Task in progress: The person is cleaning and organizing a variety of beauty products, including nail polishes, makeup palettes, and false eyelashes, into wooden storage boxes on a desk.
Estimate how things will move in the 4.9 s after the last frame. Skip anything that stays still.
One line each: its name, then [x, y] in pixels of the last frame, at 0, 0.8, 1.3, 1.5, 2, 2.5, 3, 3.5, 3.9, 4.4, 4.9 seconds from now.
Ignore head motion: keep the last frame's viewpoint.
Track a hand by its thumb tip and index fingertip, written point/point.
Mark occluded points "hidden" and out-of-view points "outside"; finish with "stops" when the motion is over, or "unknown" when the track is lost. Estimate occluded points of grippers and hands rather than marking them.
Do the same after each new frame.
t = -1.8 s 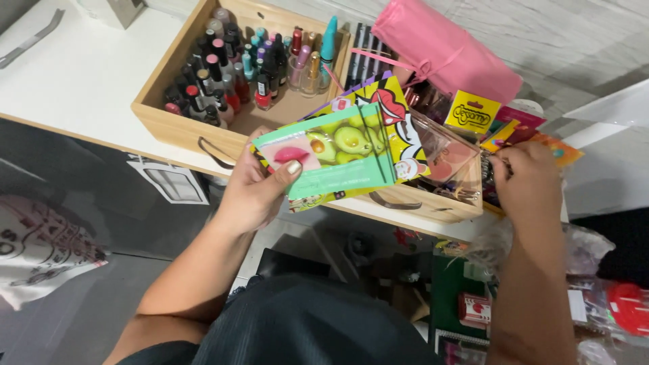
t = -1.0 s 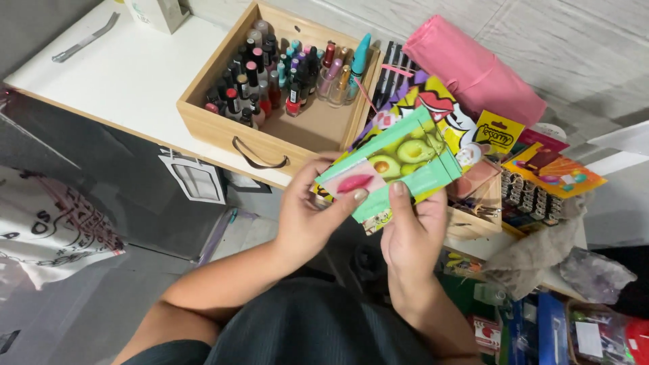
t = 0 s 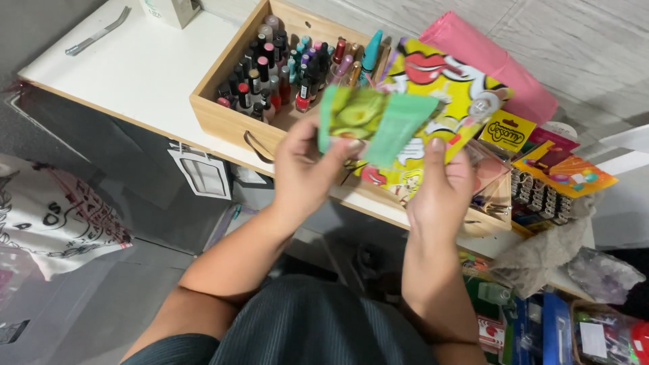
stack of beauty mask packets: [406, 122] [403, 149] [387, 137] [396, 147] [410, 147] [296, 109] [358, 121] [409, 158] [387, 135] [386, 141] [383, 174]
left hand: [361, 139]/[349, 120] [369, 167]/[371, 168] [336, 161]/[319, 134] [359, 171]/[341, 147] [356, 163]/[314, 100] [281, 136]/[260, 117] [322, 157]/[353, 134] [360, 175]/[364, 153] [342, 163]/[342, 139] [275, 137]/[283, 111] [361, 179]/[378, 180]
right hand: [438, 137]/[435, 127] [409, 163]/[430, 146] [441, 169]/[433, 149] [416, 180]/[432, 161] [429, 170]/[426, 171] [493, 191]/[483, 176] [440, 179]/[434, 189] [481, 161]/[469, 151] [447, 163]/[449, 169] [419, 158]/[440, 161] [408, 174]/[420, 144]

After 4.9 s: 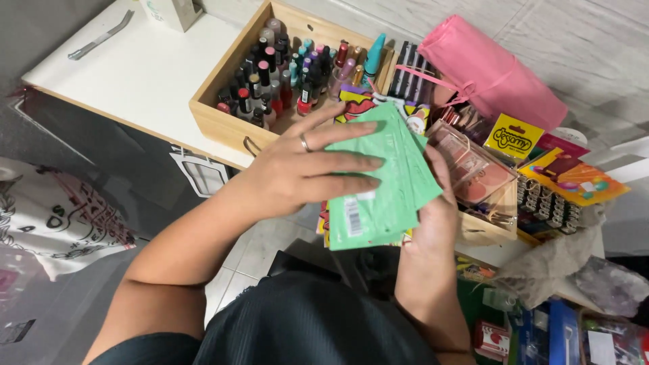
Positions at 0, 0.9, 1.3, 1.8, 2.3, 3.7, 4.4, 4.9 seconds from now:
stack of beauty mask packets: [383, 177] [400, 106] [396, 93] [402, 110] [389, 133] [363, 151] [318, 140] [333, 183]
thin rubber band: hidden hidden hidden hidden hidden [449, 183] [353, 183] [359, 188]
left hand: [360, 184]/[377, 185] [380, 118]/[366, 66] [370, 120]/[361, 76] [384, 147]/[371, 95] [376, 167]/[378, 140] [346, 183]/[349, 162] [332, 168]/[328, 160] [294, 212]/[286, 101]
right hand: [409, 177]/[422, 146] [394, 139]/[429, 115] [404, 136]/[452, 97] [389, 148]/[426, 115] [579, 253]/[605, 272] [464, 191]/[462, 171] [337, 186]/[369, 154] [348, 199]/[357, 160]

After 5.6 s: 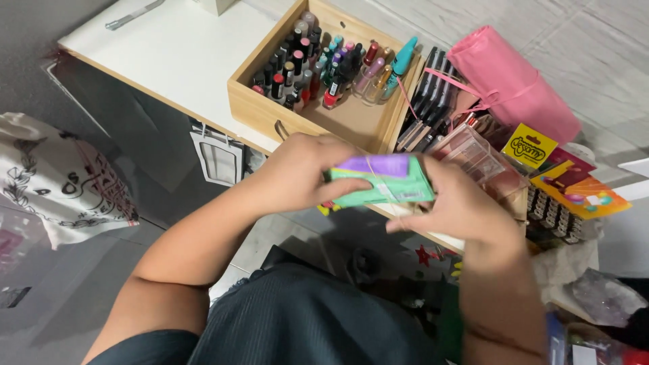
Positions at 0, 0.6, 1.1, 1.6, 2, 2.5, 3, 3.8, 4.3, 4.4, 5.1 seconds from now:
stack of beauty mask packets: [377, 180] [356, 158] [391, 176] [363, 235] [387, 227] [380, 223] [419, 90] [377, 88] [382, 85] [380, 85] [374, 70]
thin rubber band: [377, 178] [338, 144] [399, 184] [372, 198] [349, 211] [353, 219] [426, 80] hidden hidden hidden hidden
left hand: [365, 187]/[358, 166] [348, 156]/[343, 148] [378, 182]/[368, 165] [370, 207]/[382, 199] [328, 215]/[332, 209] [343, 240]/[352, 167] [363, 63]/[380, 53] [350, 74]/[377, 40] [364, 75]/[389, 39] [365, 73]/[377, 43] [302, 124]/[301, 91]
right hand: [395, 224]/[395, 166] [483, 197]/[432, 140] [385, 183]/[438, 138] [368, 223]/[387, 218] [393, 234]/[408, 211] [388, 227]/[418, 200] [435, 107]/[464, 87] [395, 85]/[412, 61] [404, 78]/[414, 57] [402, 77]/[421, 65] [348, 165]/[360, 135]

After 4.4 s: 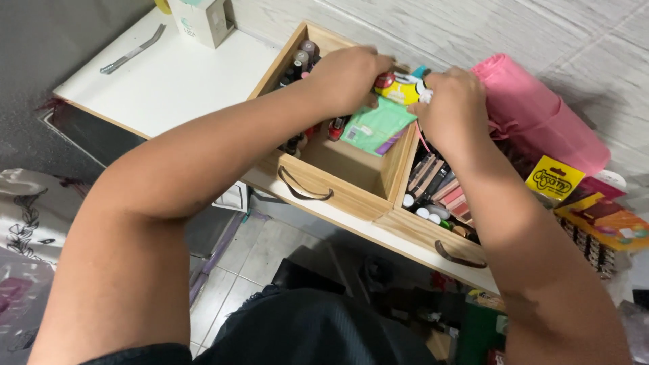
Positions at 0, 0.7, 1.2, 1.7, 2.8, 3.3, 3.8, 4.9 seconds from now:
stack of beauty mask packets: [385, 112] [289, 54] stops
wooden box of nail polishes: [337, 128] [329, 127] [328, 127] [290, 108] [254, 87] [238, 81] stops
gray cleaning cloth: [621, 289] [621, 289] [621, 289] [621, 289] [621, 289] [621, 289] [621, 289] [332, 200]
left hand: [370, 106]/[381, 75] [306, 187]/[303, 148] [262, 151]/[276, 146] [215, 132]/[229, 123] [169, 111]/[175, 93] [236, 173]/[242, 174] [358, 208]/[361, 206] [248, 210]/[252, 199]
right hand: [409, 109]/[429, 96] [357, 219]/[369, 187] [359, 202]/[352, 191] [312, 180]/[305, 169] [248, 146]/[249, 135] [392, 259]/[394, 250] [574, 300]/[615, 295] [322, 230]/[318, 196]

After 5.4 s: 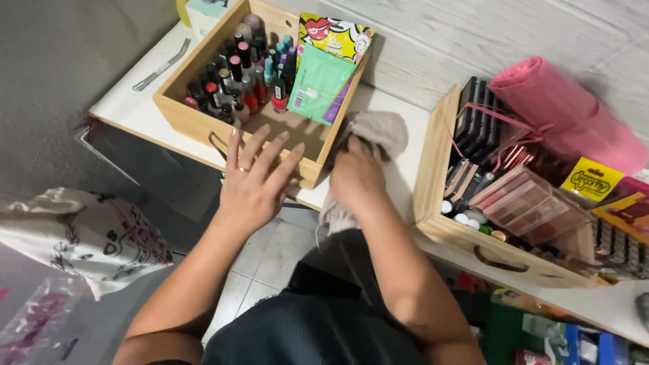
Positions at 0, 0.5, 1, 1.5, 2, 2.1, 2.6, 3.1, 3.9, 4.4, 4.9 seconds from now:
gray cleaning cloth: [367, 147] [387, 95] [386, 155] [392, 276] [381, 206] [363, 191] [386, 109] [411, 120] [388, 211] [390, 258] [499, 336]
left hand: [298, 175]/[303, 145] [297, 175]/[305, 147] [295, 175]/[304, 147] [293, 165]/[301, 146] [296, 168]/[302, 148] [300, 177]/[305, 148] [300, 173]/[306, 147] [299, 172]/[308, 146] [298, 171]/[302, 149] [352, 212]/[357, 196] [477, 306]/[510, 286]
right hand: [338, 168]/[337, 161] [371, 112]/[371, 96] [370, 178]/[380, 178] [394, 283]/[398, 271] [371, 225]/[365, 193] [330, 203]/[329, 183] [360, 113]/[362, 113] [396, 106]/[398, 107] [367, 246]/[370, 226] [408, 291]/[414, 299] [507, 354]/[525, 308]

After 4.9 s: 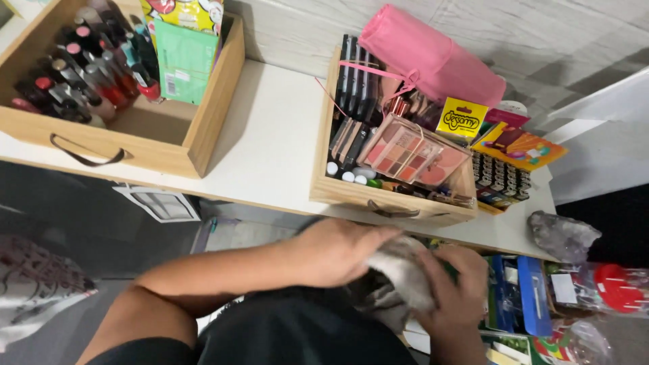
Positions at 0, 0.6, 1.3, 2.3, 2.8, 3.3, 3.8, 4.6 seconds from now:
gray cleaning cloth: [398, 279] [475, 267] [488, 257] [479, 247] [492, 266] [512, 276] [513, 218] [414, 171]
pink roll-up brush case: [432, 59] [432, 59] [432, 59] [432, 59] [452, 62] [457, 45] [379, 64] [341, 132]
left hand: [374, 256]/[396, 230] [435, 278]/[438, 269] [333, 110]/[327, 92] [354, 120]/[341, 90] [419, 75]/[443, 27] [409, 40]/[432, 4] [307, 120]/[292, 111] [257, 188]/[260, 196]
right hand: [404, 294]/[420, 248] [524, 286]/[501, 246] [509, 217]/[535, 202] [511, 209]/[526, 195] [532, 240]/[545, 232] [566, 265]/[578, 258] [583, 222]/[614, 205] [437, 128]/[447, 109]

